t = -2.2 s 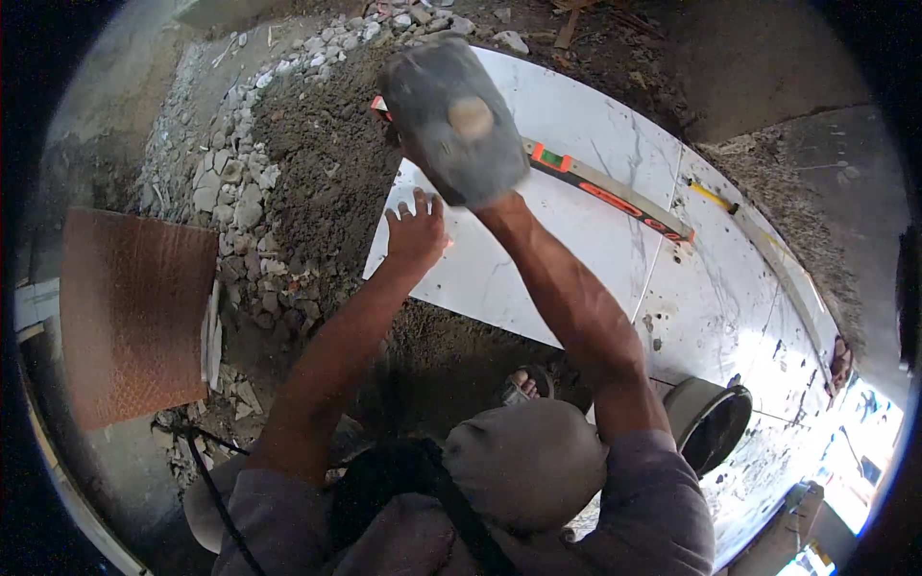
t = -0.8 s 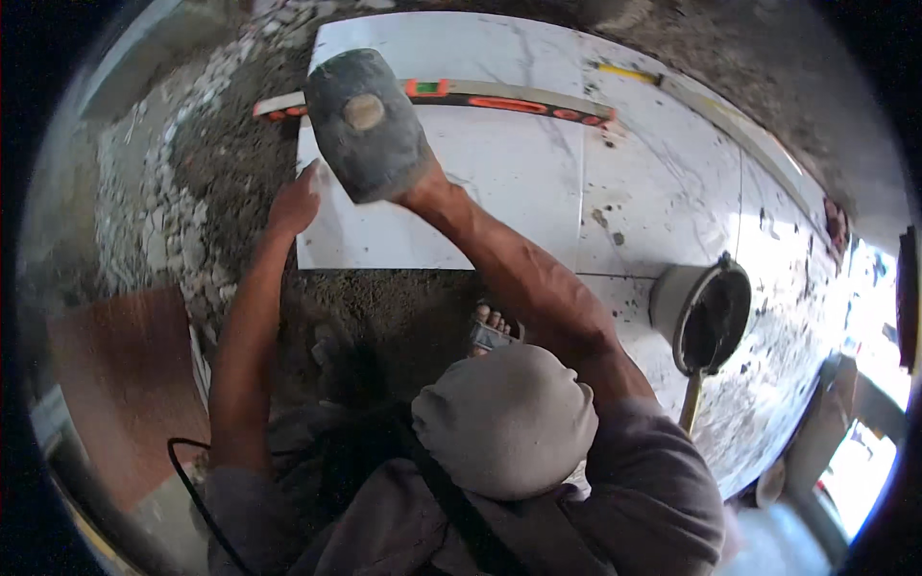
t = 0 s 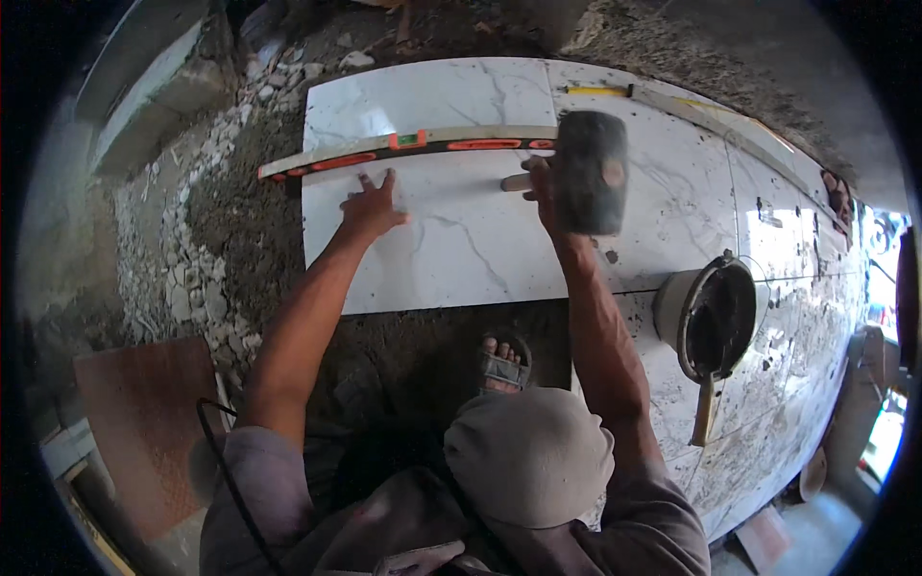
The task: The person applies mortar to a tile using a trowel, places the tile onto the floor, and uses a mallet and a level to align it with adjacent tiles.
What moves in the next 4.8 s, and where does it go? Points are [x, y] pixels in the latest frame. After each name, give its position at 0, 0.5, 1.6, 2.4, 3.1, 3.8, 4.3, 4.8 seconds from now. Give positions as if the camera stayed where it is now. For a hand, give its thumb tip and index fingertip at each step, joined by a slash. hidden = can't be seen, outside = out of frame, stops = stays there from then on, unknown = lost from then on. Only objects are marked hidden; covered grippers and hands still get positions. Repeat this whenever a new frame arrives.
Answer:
black rubber mallet with wooden handle: [588, 173] [554, 207] [490, 204] [458, 237] [523, 294] [548, 301] [577, 247] [522, 214]
orange and silver spirit level: [408, 144] [408, 144] [408, 144] [403, 144] [683, 192] [707, 229] stops
right hand: [530, 161]/[533, 159] [516, 227]/[521, 226] [489, 264]/[505, 266] [478, 304]/[490, 312] [522, 358]/[531, 362] [543, 367]/[550, 371] [562, 329]/[575, 310] [526, 298]/[532, 300]

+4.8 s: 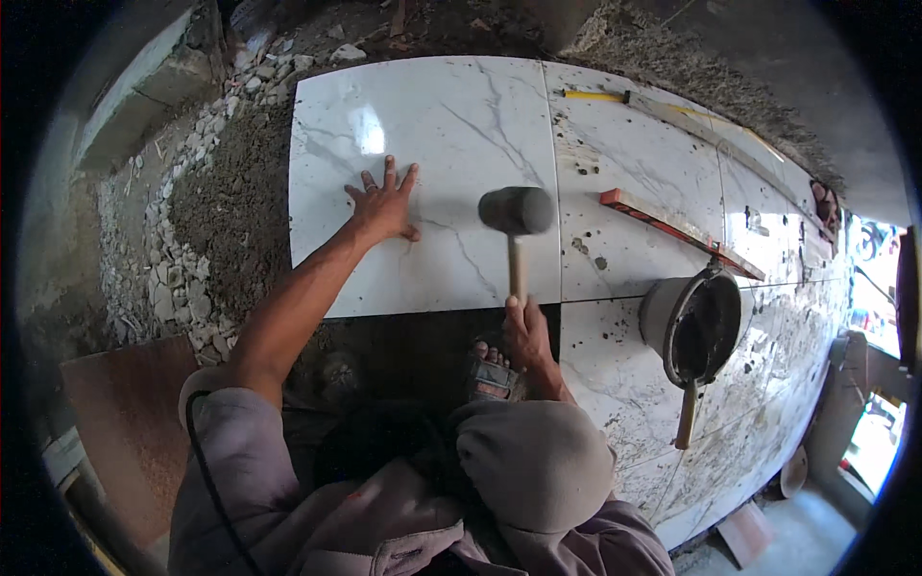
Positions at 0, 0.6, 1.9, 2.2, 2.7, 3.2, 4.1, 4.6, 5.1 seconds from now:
black rubber mallet with wooden handle: [516, 219] [518, 194] [489, 214] [480, 252] [497, 229] [489, 187] [505, 185] [531, 194] [478, 222]
right hand: [517, 304]/[522, 305] [513, 277]/[516, 290] [487, 307]/[501, 306] [486, 331]/[504, 330] [501, 312]/[516, 315] [500, 272]/[518, 278] [510, 275]/[526, 283] [514, 279]/[531, 283] [498, 323]/[517, 321]

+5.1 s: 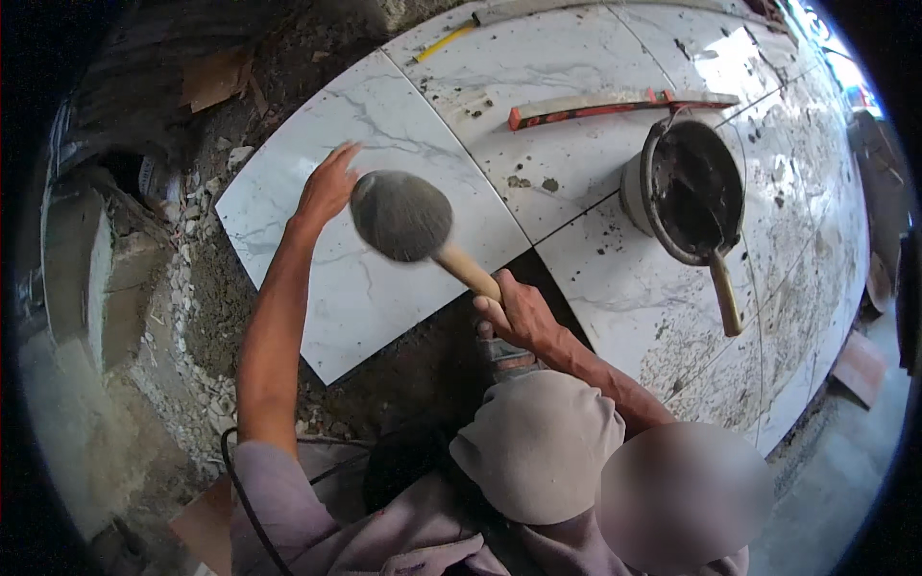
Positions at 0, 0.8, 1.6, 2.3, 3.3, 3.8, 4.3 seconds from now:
black rubber mallet with wooden handle: [409, 223] [436, 245] [369, 122] [381, 132] [426, 201] [452, 230] [384, 235]
right hand: [479, 302]/[499, 289] [506, 310]/[526, 301] [443, 197]/[468, 190] [437, 182]/[460, 182] [471, 266]/[492, 258] [482, 295]/[500, 284] [453, 305]/[471, 290]

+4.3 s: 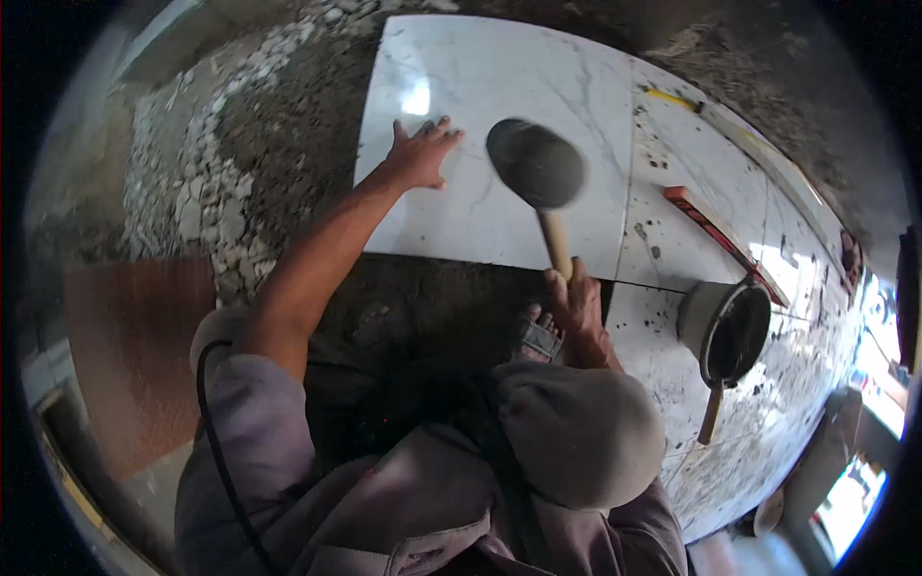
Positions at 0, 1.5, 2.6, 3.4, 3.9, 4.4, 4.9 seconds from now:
black rubber mallet with wooden handle: [539, 173] [501, 80] [516, 180] [456, 83] outside [444, 70] [474, 71]
left hand: [438, 187]/[461, 132] [426, 190]/[415, 131] [399, 183]/[409, 133] [386, 186]/[391, 136] [386, 177]/[391, 129] [404, 178]/[411, 130] [397, 177]/[353, 136]
right hand: [549, 271]/[562, 271] [531, 166]/[551, 168] [516, 259]/[536, 246] [484, 179]/[501, 171] [475, 85]/[501, 70] [509, 143]/[528, 140] [485, 158]/[505, 151]

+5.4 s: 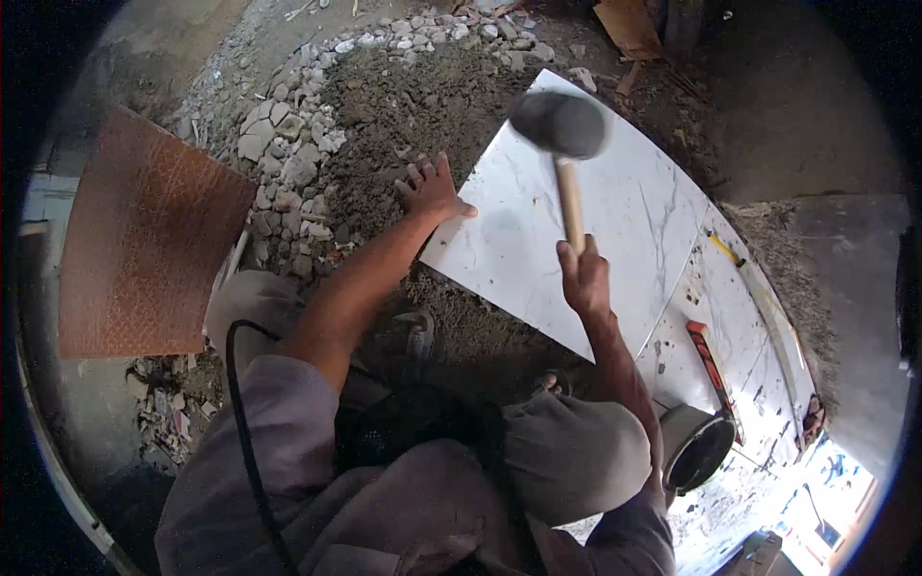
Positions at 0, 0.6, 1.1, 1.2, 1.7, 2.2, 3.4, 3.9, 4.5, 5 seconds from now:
black rubber mallet with wooden handle: [559, 132] [563, 211] [643, 238] [560, 200] [639, 182] [650, 206] [587, 254] [578, 248] [612, 173] [614, 102]
right hand: [559, 241]/[577, 244] [574, 304]/[587, 307] [588, 298]/[602, 290] [577, 289]/[595, 284] [596, 262]/[606, 260] [610, 296]/[617, 304] [576, 324]/[590, 325] [580, 336]/[593, 334] [593, 252]/[605, 254] [593, 209]/[603, 215]

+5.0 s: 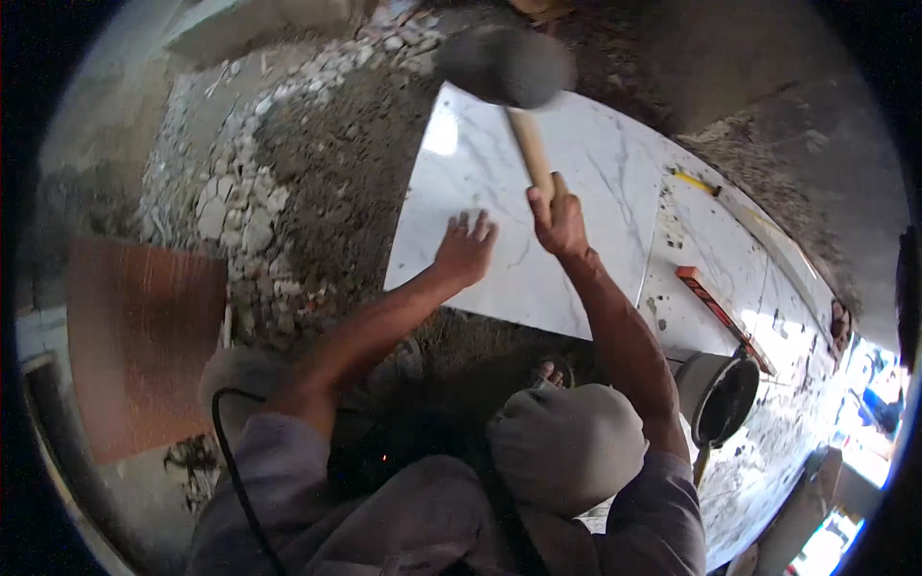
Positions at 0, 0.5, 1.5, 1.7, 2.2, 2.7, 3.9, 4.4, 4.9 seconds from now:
black rubber mallet with wooden handle: [509, 75] [490, 118] [540, 148] [515, 117] [626, 172] [517, 226] [528, 124] [571, 92] [571, 94]
left hand: [478, 250]/[486, 221] [505, 247]/[504, 215] [494, 250]/[501, 218] [483, 245]/[489, 215] [434, 200]/[448, 180] [425, 195]/[447, 178] [426, 200]/[446, 174] [451, 189]/[461, 162] [499, 190]/[505, 165]
right hand: [522, 191]/[538, 192] [545, 204]/[561, 200] [559, 233]/[573, 229] [550, 223]/[565, 228] [577, 278]/[585, 281] [549, 314]/[568, 312] [557, 234]/[573, 237] [582, 190]/[597, 196] [587, 192]/[603, 200]

